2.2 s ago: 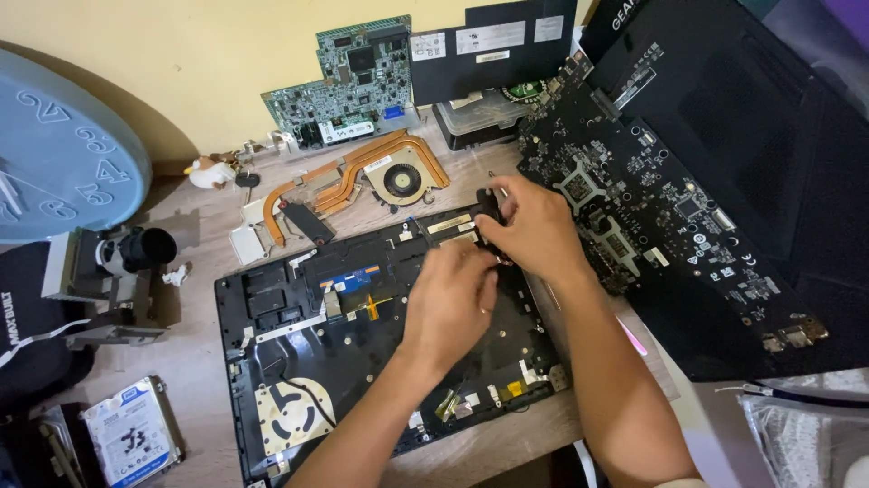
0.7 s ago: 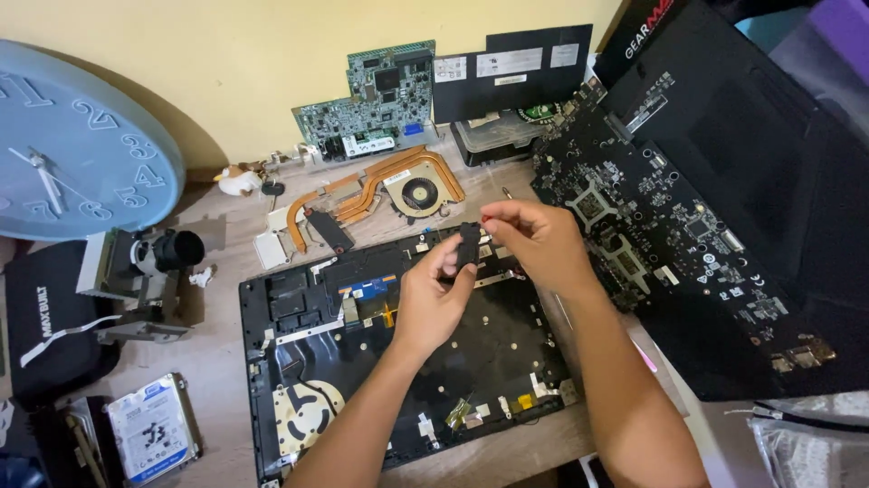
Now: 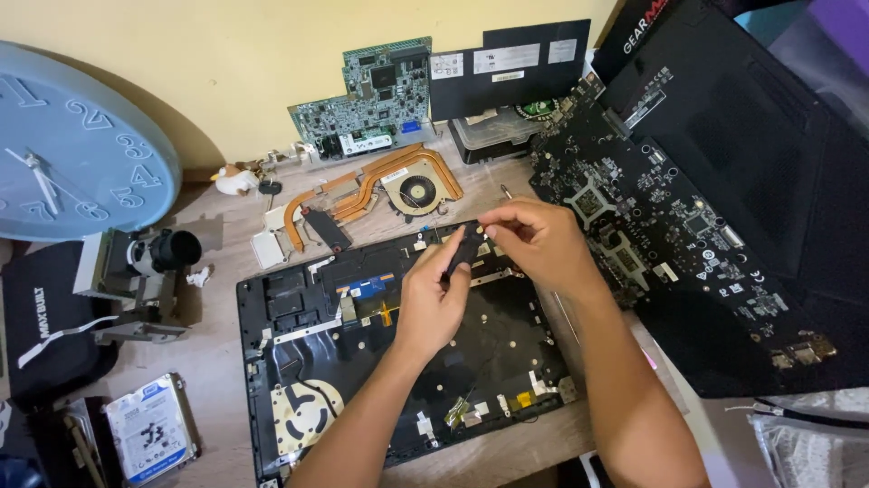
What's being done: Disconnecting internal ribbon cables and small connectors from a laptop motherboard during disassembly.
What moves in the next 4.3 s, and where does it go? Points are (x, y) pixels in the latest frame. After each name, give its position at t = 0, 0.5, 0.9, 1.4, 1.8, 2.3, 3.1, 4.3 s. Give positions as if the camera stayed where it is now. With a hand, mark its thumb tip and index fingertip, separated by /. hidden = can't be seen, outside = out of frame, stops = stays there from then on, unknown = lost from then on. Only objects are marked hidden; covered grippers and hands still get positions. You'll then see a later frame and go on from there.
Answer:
small black laptop speaker module: (466, 248) (442, 248) (443, 248) (441, 248) (443, 248) (444, 247) (441, 246) (440, 234)
left hand: (458, 268)/(459, 231) (429, 261)/(452, 234) (426, 260)/(448, 234) (425, 261)/(449, 233) (430, 261)/(450, 233) (428, 259)/(445, 229) (427, 254)/(441, 225) (435, 250)/(433, 225)
right hand: (491, 234)/(480, 223) (474, 236)/(467, 232) (473, 246)/(470, 241) (475, 249)/(473, 237) (477, 244)/(471, 243) (475, 244)/(475, 234) (473, 244)/(468, 237) (521, 271)/(516, 261)

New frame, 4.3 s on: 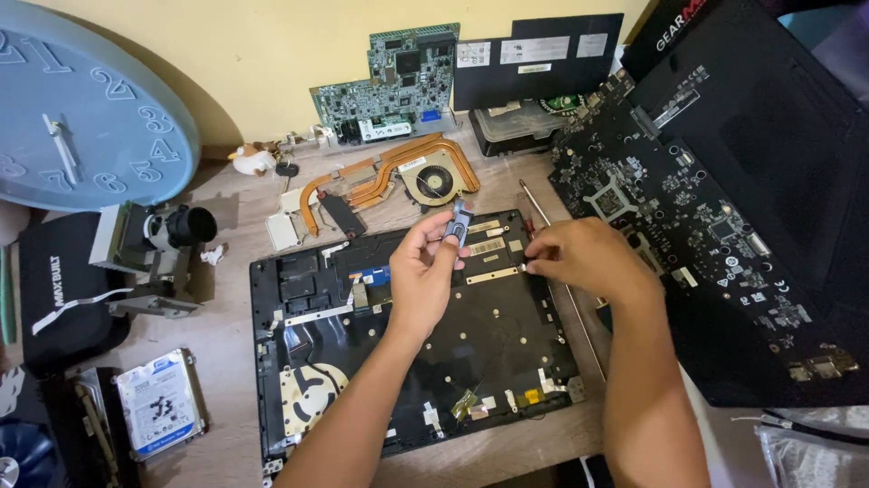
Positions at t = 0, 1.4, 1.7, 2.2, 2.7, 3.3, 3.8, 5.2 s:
small black laptop speaker module: (458, 226) (417, 217) (422, 219) (425, 221) (427, 221) (428, 222) (428, 224) (475, 231)
left hand: (451, 242)/(451, 217) (425, 226)/(378, 200) (429, 227)/(386, 200) (432, 228)/(388, 202) (436, 231)/(394, 204) (436, 229)/(393, 205) (436, 232)/(393, 208) (485, 256)/(455, 203)
right hand: (537, 268)/(532, 258) (465, 248)/(464, 232) (463, 244)/(467, 228) (466, 237)/(467, 233) (465, 238)/(466, 235) (468, 242)/(470, 237) (468, 241)/(469, 242) (515, 231)/(507, 209)

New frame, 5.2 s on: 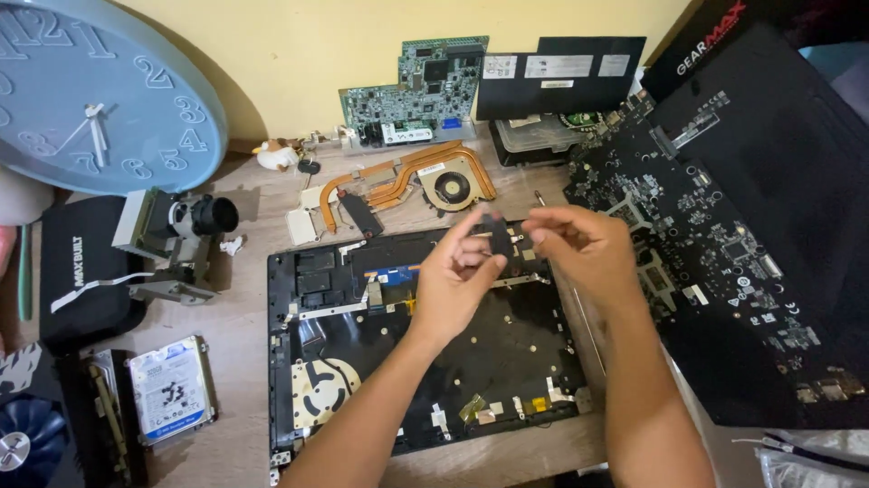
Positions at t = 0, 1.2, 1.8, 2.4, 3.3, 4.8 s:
small black laptop speaker module: (496, 236) (541, 251) stops
left hand: (504, 261)/(477, 208) (518, 278)/(525, 258) (522, 302)/(539, 277) (528, 313)/(546, 274) stops
right hand: (536, 239)/(529, 217) (547, 239)/(544, 220) (540, 242)/(537, 229) (543, 241)/(539, 231) (536, 232)/(528, 220) (546, 231)/(530, 227)

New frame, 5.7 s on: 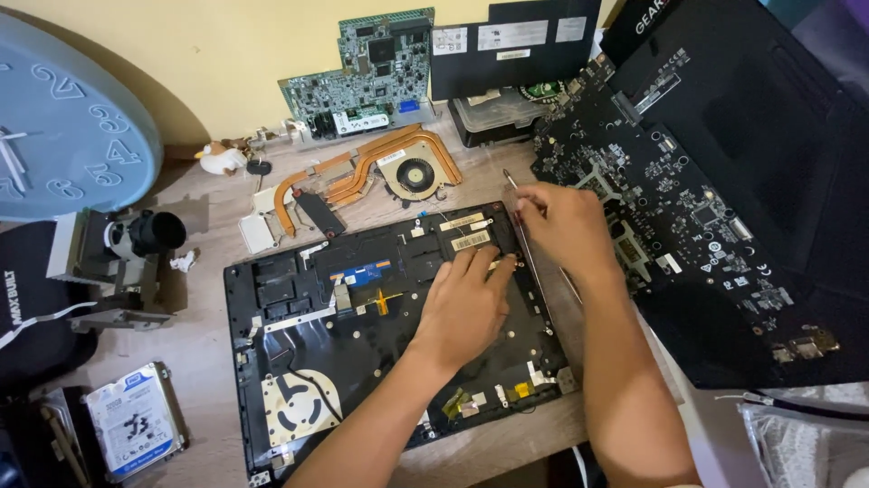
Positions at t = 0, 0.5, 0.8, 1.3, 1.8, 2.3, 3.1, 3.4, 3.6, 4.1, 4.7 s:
small black laptop speaker module: (502, 232) (502, 225) (501, 226) (500, 216) (476, 223) (470, 232) (498, 223) (515, 216) (515, 216) (513, 225) (513, 227)
left hand: (500, 297)/(510, 260) (500, 288)/(500, 260) (500, 291)/(499, 265) (499, 291)/(501, 263) (434, 223)/(444, 200) (445, 225)/(451, 214) (487, 202)/(487, 185) (500, 197)/(498, 178) (496, 199)/(486, 177) (501, 230)/(489, 197) (501, 234)/(489, 199)
right hand: (522, 209)/(514, 197) (490, 237)/(507, 222) (489, 234)/(509, 213) (492, 225)/(508, 204) (462, 227)/(466, 201) (463, 234)/(464, 215) (567, 178)/(563, 169) (534, 209)/(528, 196) (534, 220)/(525, 197) (530, 229)/(518, 207) (527, 229)/(517, 209)

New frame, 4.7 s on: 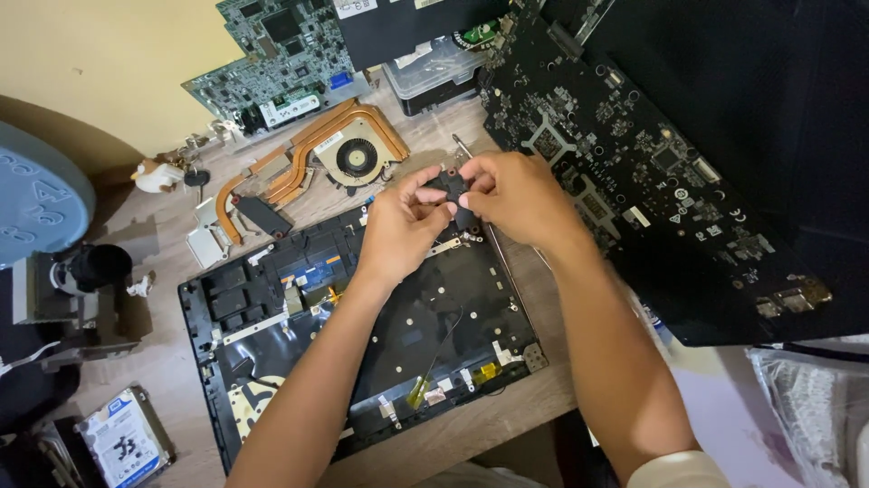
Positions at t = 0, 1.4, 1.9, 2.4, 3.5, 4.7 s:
left hand: (448, 209)/(433, 171) (453, 211)/(444, 183) (453, 210)/(440, 180) (448, 210)/(446, 181) (452, 214)/(443, 185) (431, 200)/(442, 190)
right hand: (471, 201)/(461, 180) (468, 195)/(460, 185) (464, 204)/(448, 176) (463, 203)/(459, 176) (465, 200)/(459, 184) (454, 205)/(460, 191)

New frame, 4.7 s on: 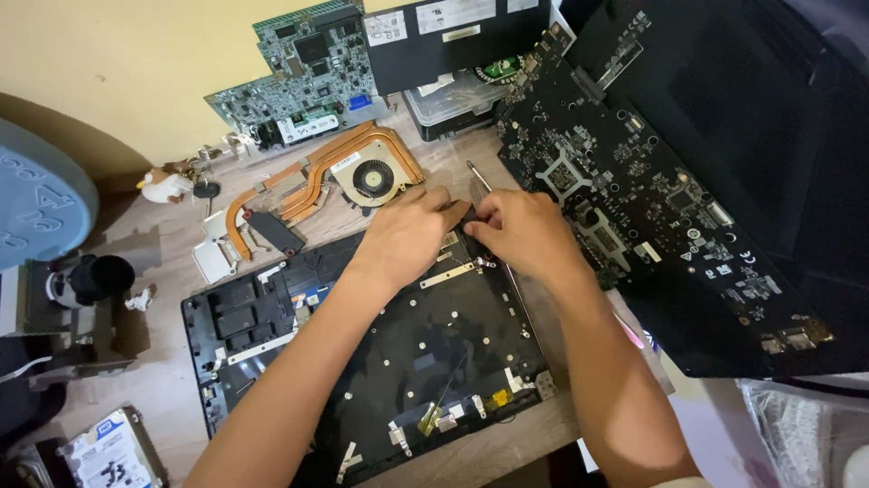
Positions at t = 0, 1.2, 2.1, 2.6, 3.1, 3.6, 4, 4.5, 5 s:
left hand: (448, 224)/(459, 215) (441, 225)/(455, 214) (459, 219)/(462, 190) (454, 226)/(458, 211) (467, 220)/(472, 201) (468, 211)/(475, 208) (468, 208)/(473, 208) (471, 207)/(474, 203) (471, 201)/(476, 195)
right hand: (473, 231)/(478, 217) (484, 219)/(473, 210) (481, 216)/(467, 204) (479, 218)/(467, 204) (484, 216)/(473, 198) stops

